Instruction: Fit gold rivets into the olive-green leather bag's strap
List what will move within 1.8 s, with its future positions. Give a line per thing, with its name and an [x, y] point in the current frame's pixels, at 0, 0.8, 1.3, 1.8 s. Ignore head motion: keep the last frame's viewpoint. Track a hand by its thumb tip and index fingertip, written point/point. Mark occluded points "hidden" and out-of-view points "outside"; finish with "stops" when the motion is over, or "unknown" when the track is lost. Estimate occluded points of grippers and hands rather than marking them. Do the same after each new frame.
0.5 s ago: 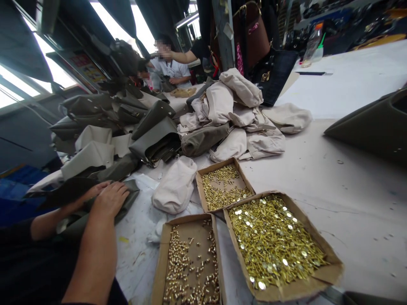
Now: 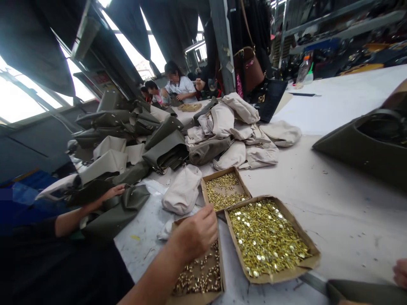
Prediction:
olive-green leather bag: [362, 293] outside outside hidden
left hand: [222, 235]/[219, 236] [297, 278]/[273, 267] [257, 250]/[250, 234] [142, 210]/[161, 232]

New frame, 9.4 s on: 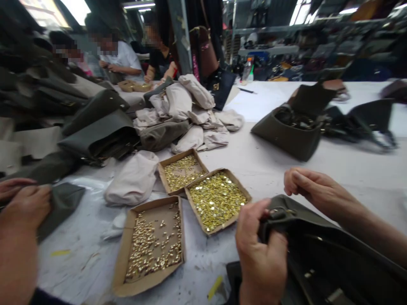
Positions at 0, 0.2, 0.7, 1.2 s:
olive-green leather bag: [331, 258] outside outside outside
left hand: [282, 221]/[272, 204] [276, 217]/[266, 202] [283, 214]/[272, 207] [287, 202]/[284, 199]
right hand: [305, 179]/[306, 197] [357, 193]/[343, 211] outside/[368, 247] outside

